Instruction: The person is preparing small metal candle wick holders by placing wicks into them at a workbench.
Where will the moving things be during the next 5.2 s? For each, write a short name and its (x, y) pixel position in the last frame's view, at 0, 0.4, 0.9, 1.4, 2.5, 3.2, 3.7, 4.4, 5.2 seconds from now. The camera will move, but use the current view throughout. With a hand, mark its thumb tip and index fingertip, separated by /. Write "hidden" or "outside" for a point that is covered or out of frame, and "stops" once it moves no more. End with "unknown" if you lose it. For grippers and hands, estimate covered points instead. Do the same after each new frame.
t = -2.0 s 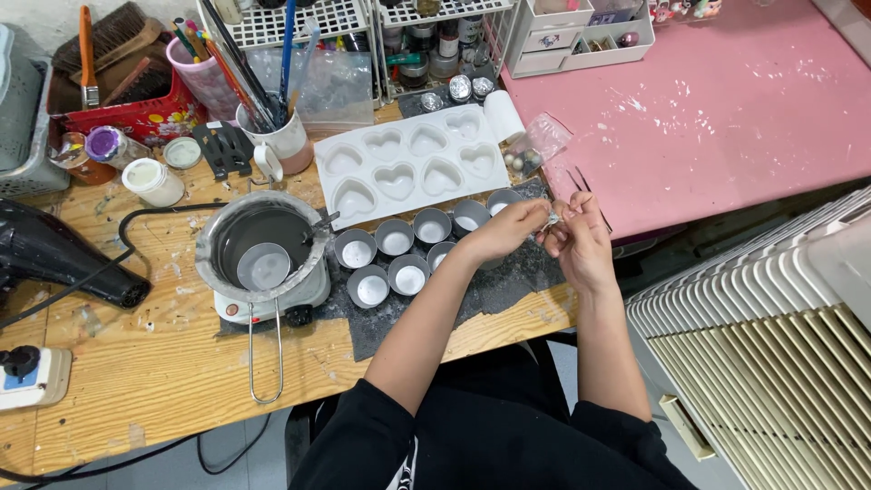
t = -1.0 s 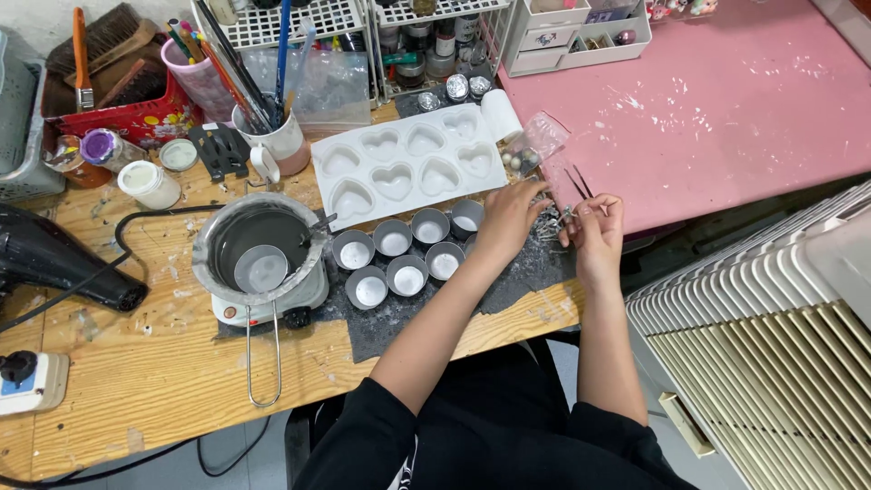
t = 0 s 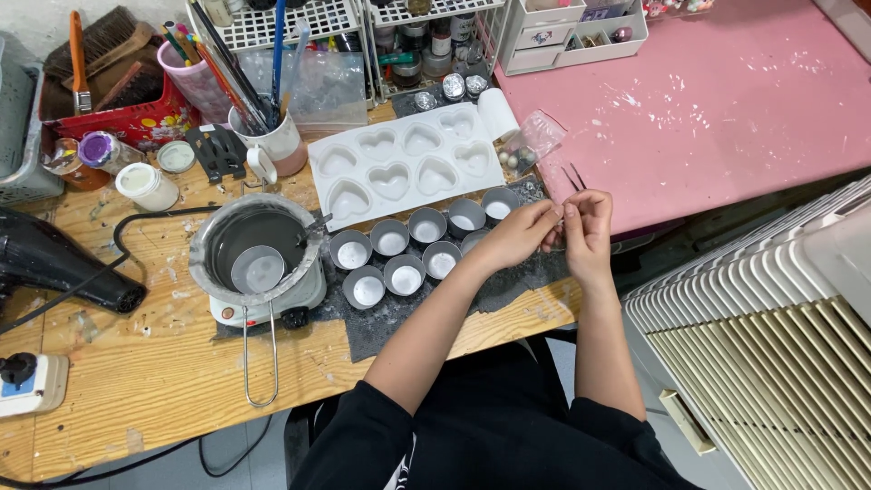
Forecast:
small candle wick with metal tab: (562, 214) (548, 205) (548, 194) (540, 183) hidden hidden hidden hidden hidden
left hand: (561, 210)/(555, 232) (546, 196)/(546, 209) (544, 199)/(544, 194) (537, 188)/(533, 180) (544, 213)/(546, 212) (523, 216)/(535, 209) (457, 283)/(456, 273) (383, 336)/(389, 325) (467, 263)/(453, 222)
right hand: (571, 205)/(576, 198) (578, 194)/(592, 187) (551, 197)/(552, 191) (559, 189)/(561, 189) (554, 241)/(557, 230) (558, 257)/(562, 241) (554, 255)/(562, 252) (554, 262)/(558, 253) (473, 267)/(476, 229)

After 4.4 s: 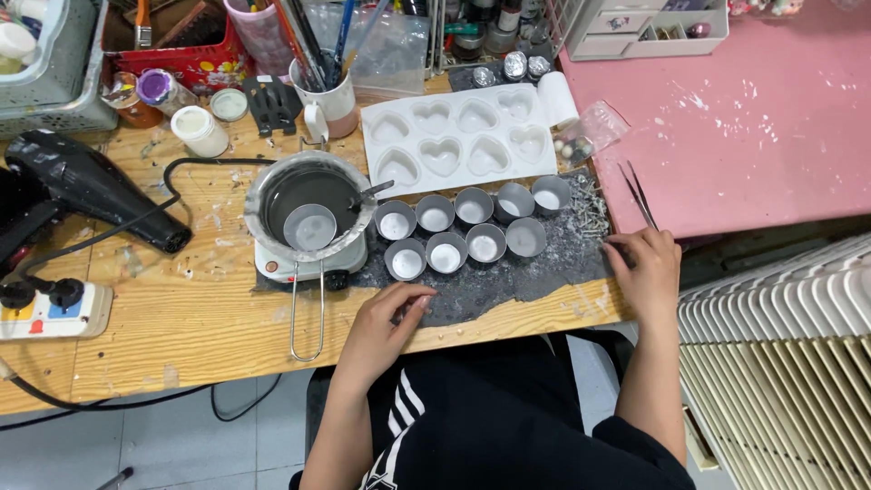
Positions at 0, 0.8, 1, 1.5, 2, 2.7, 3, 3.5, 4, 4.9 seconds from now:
metal spoon: (369, 193) (369, 193) (369, 193) (369, 193) (369, 193) (369, 193) (351, 182) (312, 174) (316, 235) (302, 216)
small round metal candle cup: (310, 227) (310, 227) (310, 227) (310, 227) (310, 227) (310, 227) (310, 227) (310, 227) (312, 228) (304, 209)
small round metal candle cup: (525, 238) (525, 235) (530, 245) (529, 237) (529, 234) (513, 242) (505, 246) stops
left hand: (426, 301)/(431, 292) (512, 242)/(505, 198) (513, 239)/(503, 201) (529, 233)/(523, 195) (530, 227)/(527, 187) (395, 290)/(418, 288) (305, 300)/(349, 300) (321, 297)/(343, 300) (328, 298)/(342, 309) (323, 296)/(339, 306)
right hand: (601, 252)/(607, 244) (520, 246)/(529, 207) (520, 267)/(531, 216) (524, 263)/(533, 215) (523, 258)/(534, 216) (424, 221)/(422, 181) (364, 173)/(355, 174) (351, 164)/(347, 159) (321, 233)/(307, 227) (313, 224)/(300, 219)

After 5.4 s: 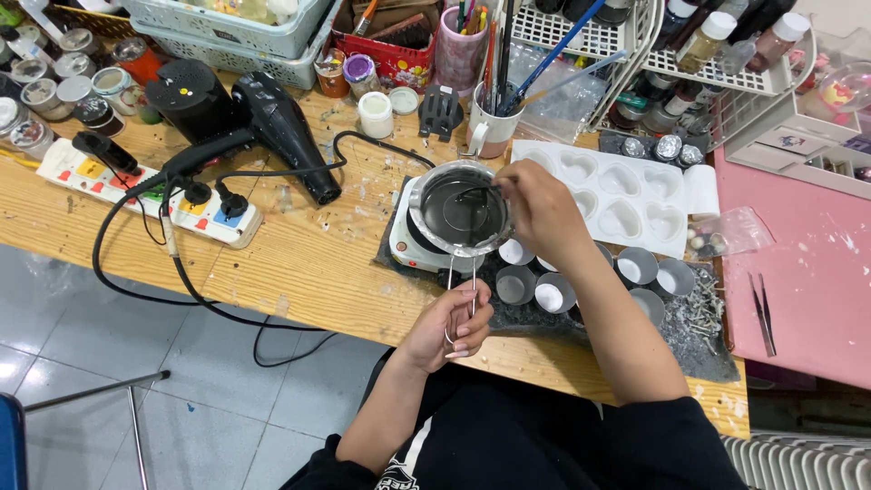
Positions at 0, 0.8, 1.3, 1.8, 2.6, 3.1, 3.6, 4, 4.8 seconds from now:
metal spoon: (487, 191) (481, 199) (500, 221) (478, 209) (508, 230) (501, 246) stops
small round metal candle cup: (465, 208) (463, 211) (471, 217) (465, 213) (473, 224) (472, 232) (470, 231) (469, 232) (460, 230)
right hand: (501, 191)/(501, 187) (493, 195)/(492, 190) (515, 213)/(516, 213) (490, 212)/(490, 206) (528, 227)/(527, 225) (529, 281)/(531, 276) stops

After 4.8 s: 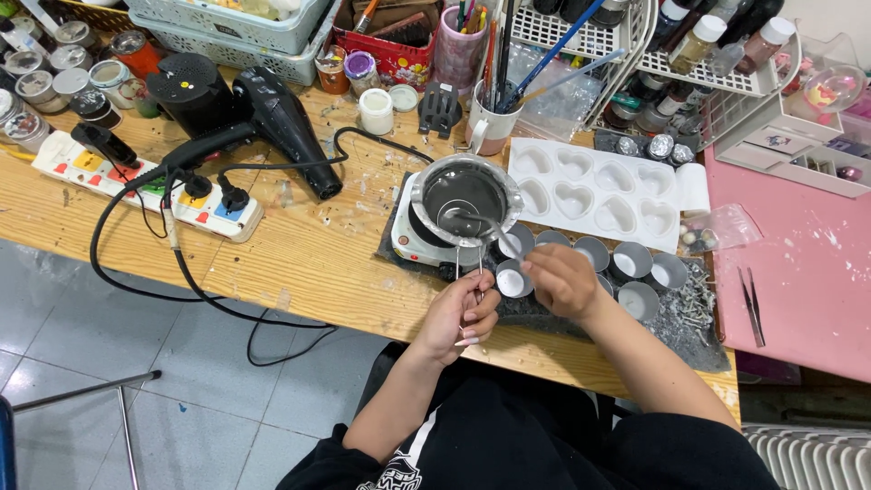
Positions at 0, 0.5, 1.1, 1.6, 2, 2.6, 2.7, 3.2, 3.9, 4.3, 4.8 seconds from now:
metal spoon: (499, 235) (501, 210) (493, 210) (481, 200) (487, 199) (486, 190) (483, 200) (485, 191) (489, 185) (469, 179) (473, 156)
small round metal candle cup: (460, 219) (461, 211) (469, 207) (464, 192) (464, 180) (474, 178) (467, 180) (477, 187) (467, 189) (449, 180) (435, 194)
left hand: (475, 272)/(480, 290) (475, 273)/(478, 291) (474, 271)/(477, 290) (473, 271)/(477, 286) (463, 265)/(474, 283) (454, 267)/(461, 287) (453, 268)/(461, 288) (461, 273)/(471, 291) (454, 263)/(483, 289) (444, 259)/(470, 292) (441, 255)/(465, 288)
right hand: (526, 268)/(526, 265) (512, 211)/(511, 208) (511, 211)/(509, 207) (501, 200)/(495, 197) (504, 197)/(497, 187) (508, 198)/(504, 189) (500, 199)/(496, 192) (500, 201)/(499, 195) (510, 183)/(511, 178) (474, 165)/(480, 160) (492, 154)/(493, 145)

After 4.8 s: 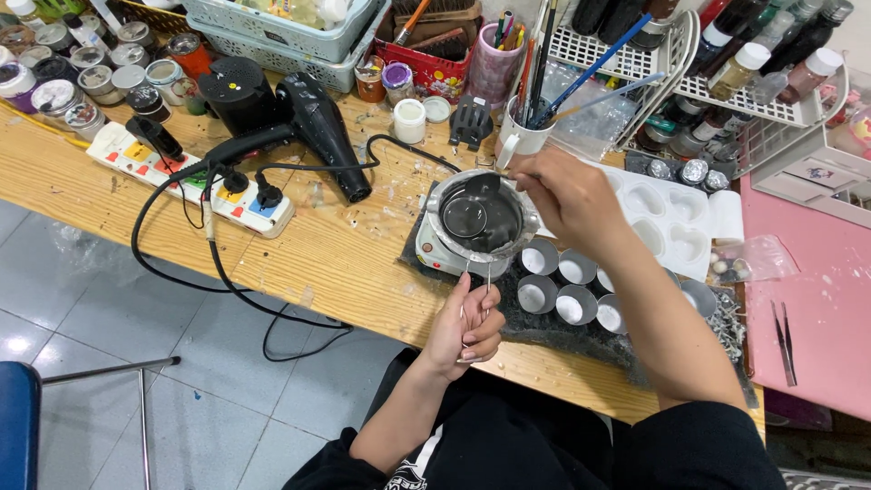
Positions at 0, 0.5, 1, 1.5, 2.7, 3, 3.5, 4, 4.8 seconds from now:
metal spoon: (501, 178) (513, 206) (505, 204) (515, 205) (515, 214) (519, 224) (501, 234) (501, 221) (493, 184)
right hand: (520, 177)/(522, 168) (546, 216)/(523, 207) (516, 207)/(513, 195) (546, 217)/(524, 208) (556, 219)/(526, 202) (558, 238)/(535, 222) (515, 243)/(517, 235) (510, 209)/(505, 213) (498, 172)/(506, 172)

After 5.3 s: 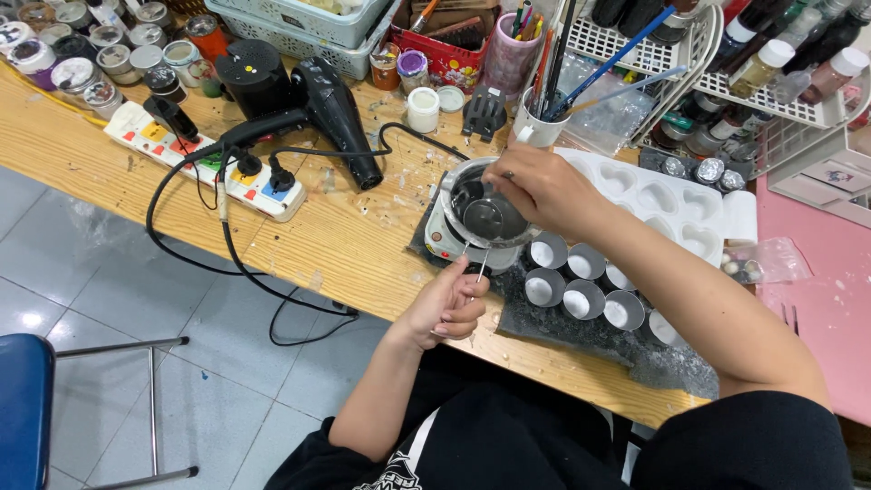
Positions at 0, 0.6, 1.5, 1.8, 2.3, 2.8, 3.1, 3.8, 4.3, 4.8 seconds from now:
metal spoon: (483, 185) (514, 168) (515, 225) (509, 208) (544, 182) (507, 171) (495, 196) (512, 168) (495, 189) (520, 169)
left hand: (461, 255)/(462, 295) (435, 243)/(451, 254) (446, 250)/(458, 266) (454, 260)/(469, 273) (420, 223)/(429, 227) (421, 183)/(429, 184) stops
right hand: (497, 182)/(494, 175) (540, 176)/(539, 172) (524, 229)/(532, 224) (509, 212)/(522, 219) (564, 168)/(570, 167) (517, 170)/(522, 167) (514, 195)/(506, 186) (521, 162)/(526, 161) (513, 192)/(512, 185) (531, 173)/(533, 167)

